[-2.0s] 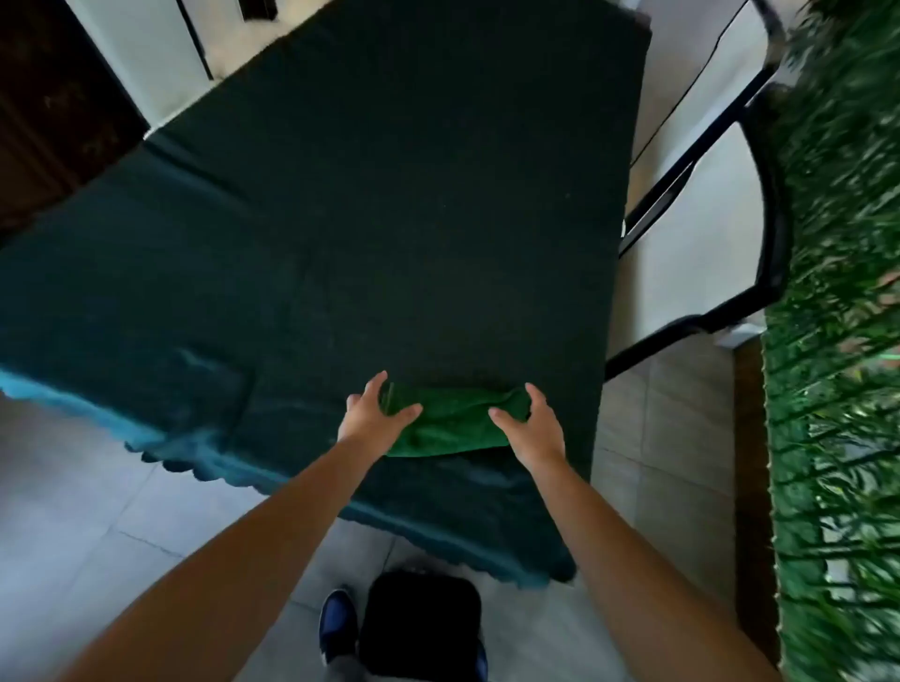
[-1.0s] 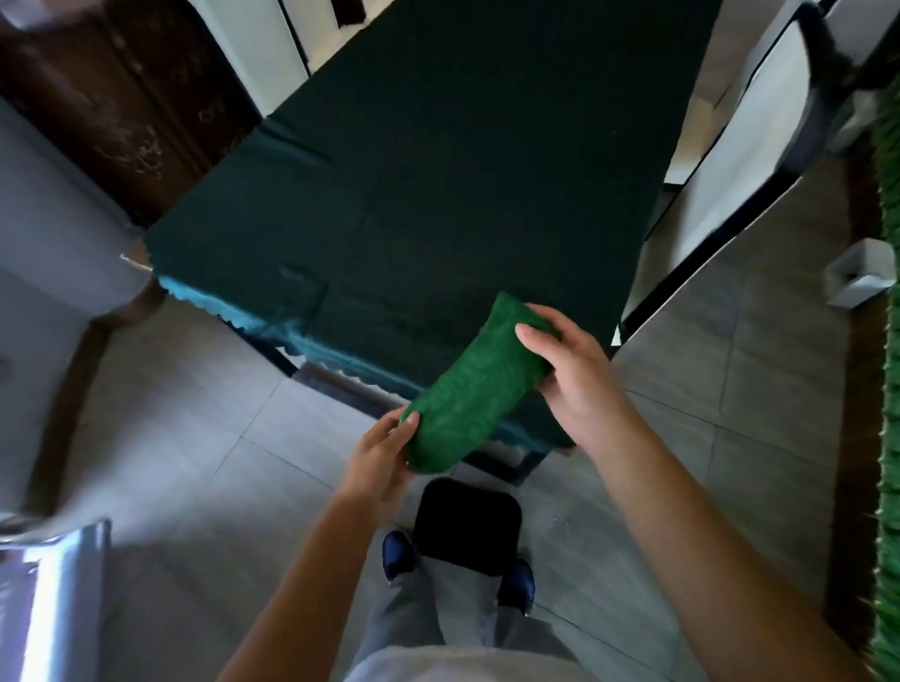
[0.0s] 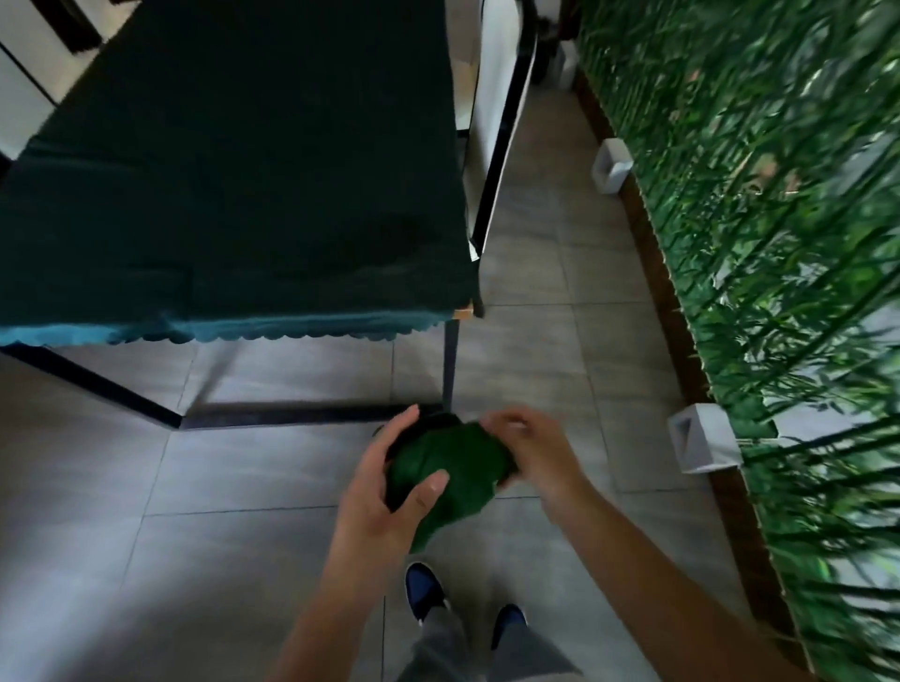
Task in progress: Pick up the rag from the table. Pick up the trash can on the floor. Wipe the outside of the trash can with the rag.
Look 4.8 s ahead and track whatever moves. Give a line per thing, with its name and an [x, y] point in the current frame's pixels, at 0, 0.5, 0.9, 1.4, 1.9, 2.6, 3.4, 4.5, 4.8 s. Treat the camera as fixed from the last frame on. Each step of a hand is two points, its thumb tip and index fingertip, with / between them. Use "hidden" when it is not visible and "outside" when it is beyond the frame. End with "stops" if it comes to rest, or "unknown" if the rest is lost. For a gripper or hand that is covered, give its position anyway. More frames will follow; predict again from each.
green rag: [447, 475] [517, 558] [496, 501] [472, 470] [485, 468] [464, 471] [416, 492] [444, 468] [452, 464]
black plastic trash can: [426, 426] [426, 426] [426, 426] [426, 426] [417, 456] [426, 495] [434, 493] [426, 495] [425, 494]
left hand: [444, 473]/[413, 414] [501, 524]/[493, 486] [457, 479]/[464, 470] [459, 461]/[464, 439] [426, 490]/[423, 485] [404, 491]/[410, 493] [398, 494]/[409, 494] stops
right hand: [480, 421]/[481, 427] [512, 539]/[512, 508] [501, 482]/[505, 469] [477, 457]/[482, 450] [489, 457]/[493, 450] [456, 480]/[466, 458] [414, 494]/[415, 471] [440, 467]/[449, 458] [451, 458]/[452, 442]

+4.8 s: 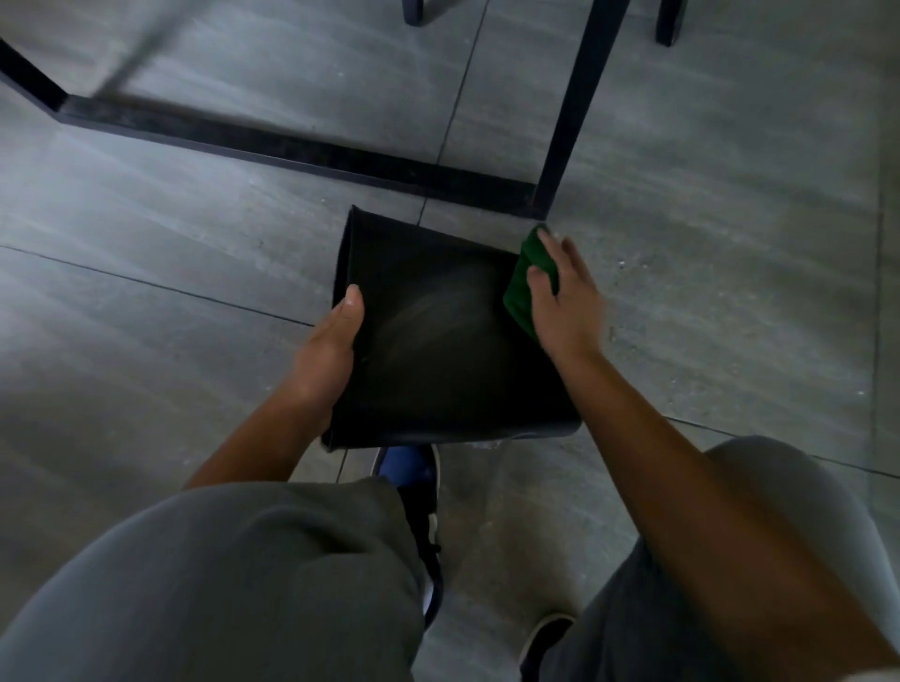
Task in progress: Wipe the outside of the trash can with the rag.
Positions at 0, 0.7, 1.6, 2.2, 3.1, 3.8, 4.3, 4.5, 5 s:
green rag: [530, 281] [373, 327] [374, 273] [546, 263] [513, 264] [373, 327] [372, 342] [553, 260] [493, 285]
black plastic trash can: [447, 335] [451, 315] [461, 332] [440, 325] [430, 321] [443, 319] [442, 327] [443, 329] [439, 316]
left hand: [356, 283]/[388, 303] [338, 285]/[385, 298] [356, 287]/[406, 295] [350, 277]/[382, 282] [330, 270]/[384, 278] [344, 266]/[396, 282] [331, 284]/[395, 298] [337, 283]/[375, 295] [355, 261]/[399, 275]
right hand: [534, 263]/[546, 229] [351, 333]/[363, 272] [367, 300]/[353, 250] [499, 262]/[537, 237] [476, 266]/[511, 237] [339, 348]/[372, 295] [346, 368]/[362, 307] [520, 264]/[570, 238] [466, 278]/[513, 251]

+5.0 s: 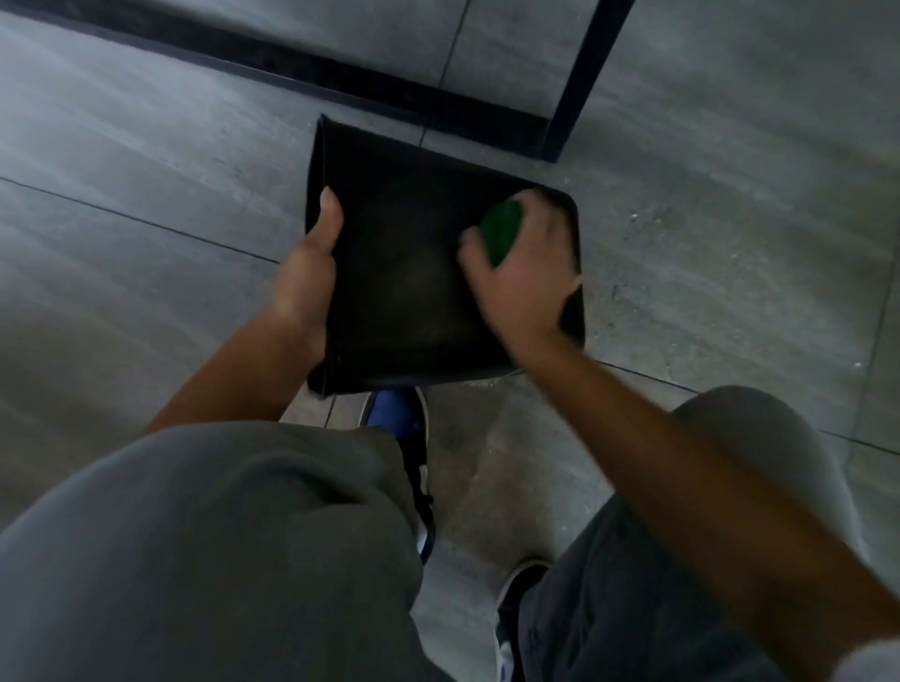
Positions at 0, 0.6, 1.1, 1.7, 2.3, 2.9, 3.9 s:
green rag: [501, 232] [406, 265] [441, 224] [555, 194] [391, 287] [450, 270] [562, 271]
black plastic trash can: [439, 264] [453, 262] [446, 254] [447, 260] [437, 256] [445, 266] [456, 238]
left hand: [345, 195]/[395, 215] [329, 211]/[384, 228] [331, 214]/[381, 224] [328, 212]/[354, 219] [323, 201]/[358, 217] [321, 190]/[358, 216] [416, 176]/[429, 183]
right hand: [471, 222]/[525, 193] [370, 272]/[404, 219] [411, 225]/[454, 178] [528, 184]/[586, 168] [352, 296]/[398, 245] [406, 250]/[441, 196] [592, 209]/[554, 223]

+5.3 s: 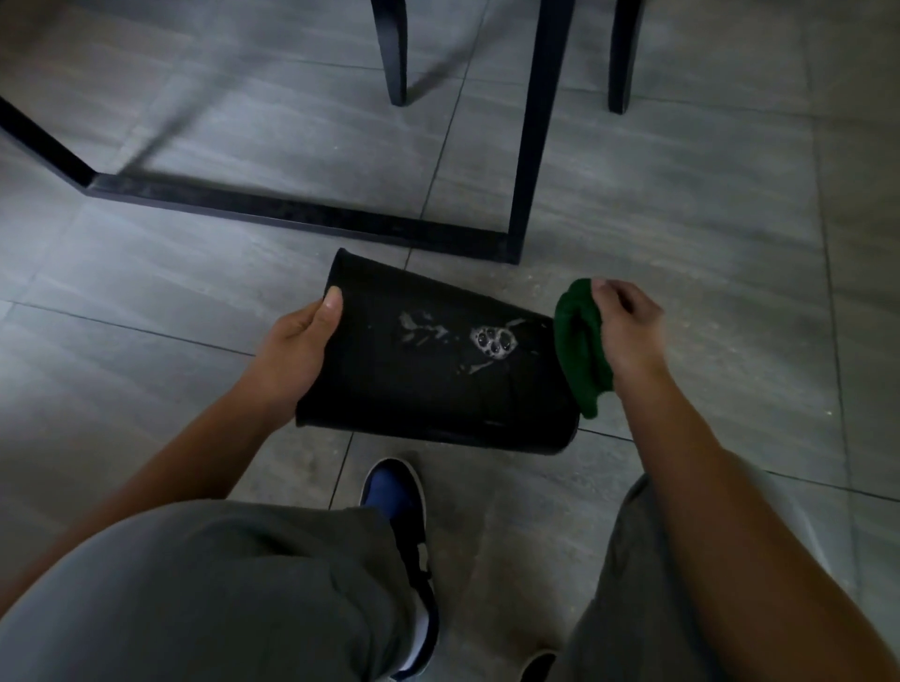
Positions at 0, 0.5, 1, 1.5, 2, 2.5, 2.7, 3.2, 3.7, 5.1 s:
green rag: [582, 345] [529, 330] [571, 352] [507, 297] [496, 307] [479, 324] [545, 318] [410, 311] [475, 319] [384, 390]
black plastic trash can: [439, 359] [457, 369] [458, 349] [463, 341] [441, 350] [440, 350] [445, 343] [456, 329] [451, 326] [461, 351]
left hand: [339, 287]/[369, 312] [346, 292]/[380, 325] [366, 286]/[390, 300] [358, 294]/[393, 299] [340, 301]/[375, 305] [345, 303]/[366, 310] [345, 300]/[372, 310] [319, 270]/[389, 276] [369, 277]/[403, 290] [355, 312]/[405, 338]
right hand: [597, 277]/[591, 286] [493, 294]/[498, 271] [572, 310]/[585, 298] [458, 303]/[484, 272] [517, 294]/[528, 252] [451, 334]/[475, 306] [542, 322]/[552, 315] [356, 304]/[368, 274] [434, 305]/[440, 276] [348, 398]/[352, 371]

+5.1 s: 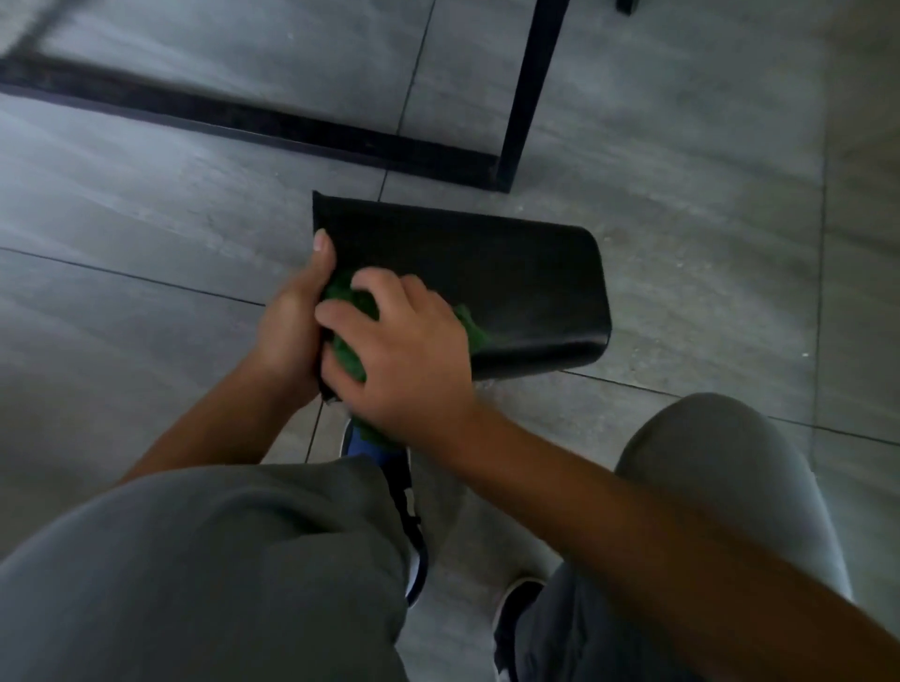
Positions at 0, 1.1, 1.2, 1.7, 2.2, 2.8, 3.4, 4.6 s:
green rag: [368, 337] [521, 290] [400, 306] [394, 260] [393, 261] [355, 326] [550, 271] [557, 317]
black plastic trash can: [457, 293] [403, 280] [400, 278] [424, 274] [424, 281] [419, 280] [428, 290] [420, 293]
left hand: [330, 242]/[391, 276] [297, 255]/[336, 251] [299, 249]/[346, 249] [308, 231]/[358, 234] [313, 217]/[366, 240] [302, 236]/[353, 261] [320, 245]/[347, 242] [305, 249]/[333, 247]
right hand: [325, 348]/[329, 315] [497, 299]/[517, 252] [390, 320]/[398, 255] [359, 252]/[359, 204] [366, 245]/[368, 212] [318, 322]/[322, 282] [545, 240]/[559, 215] [550, 294]/[564, 253]

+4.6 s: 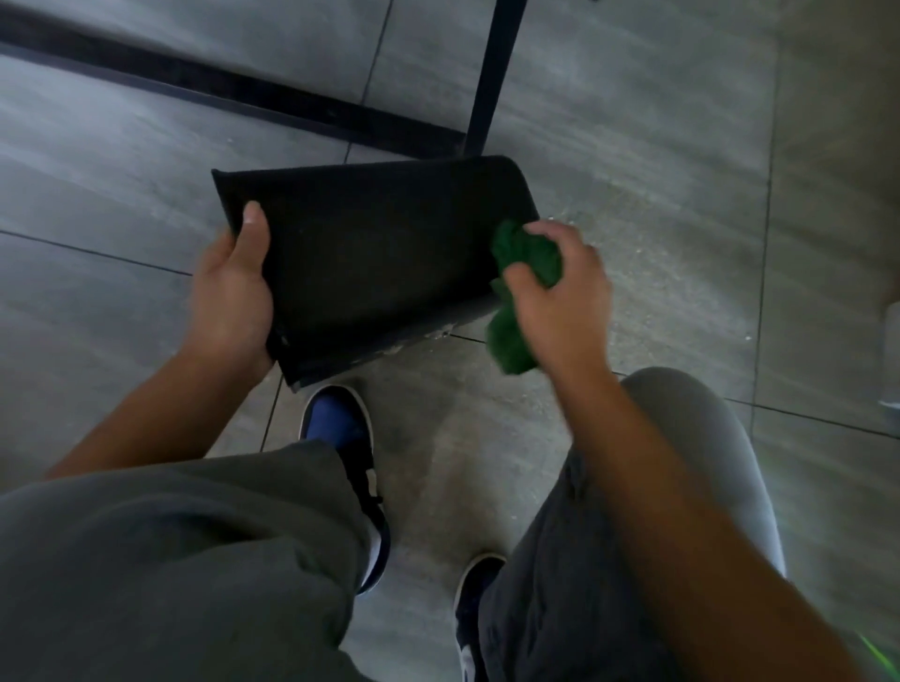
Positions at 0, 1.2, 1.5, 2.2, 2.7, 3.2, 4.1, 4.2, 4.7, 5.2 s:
green rag: [520, 288] [511, 284] [517, 265] [524, 266] [535, 279] [537, 259] [482, 223] [455, 219] [478, 241] [493, 236]
black plastic trash can: [382, 260] [403, 242] [379, 250] [377, 284] [374, 265] [370, 233] [372, 235] [369, 234] [369, 231] [378, 241]
left hand: [257, 207]/[288, 208] [356, 338]/[355, 318] [342, 300]/[338, 286] [310, 250]/[329, 233] [319, 193]/[336, 182] [303, 157]/[316, 148] [303, 171]/[315, 174] [300, 171]/[313, 177] [335, 167]/[341, 161] [324, 171]/[342, 172]
right hand: [514, 265]/[529, 224] [511, 252]/[522, 216] [523, 232]/[534, 198] [527, 244]/[541, 204] [537, 251]/[550, 213] [544, 228]/[557, 191] [488, 197]/[498, 158] [453, 214]/[459, 165] [487, 203]/[509, 191] [482, 203]/[502, 189]

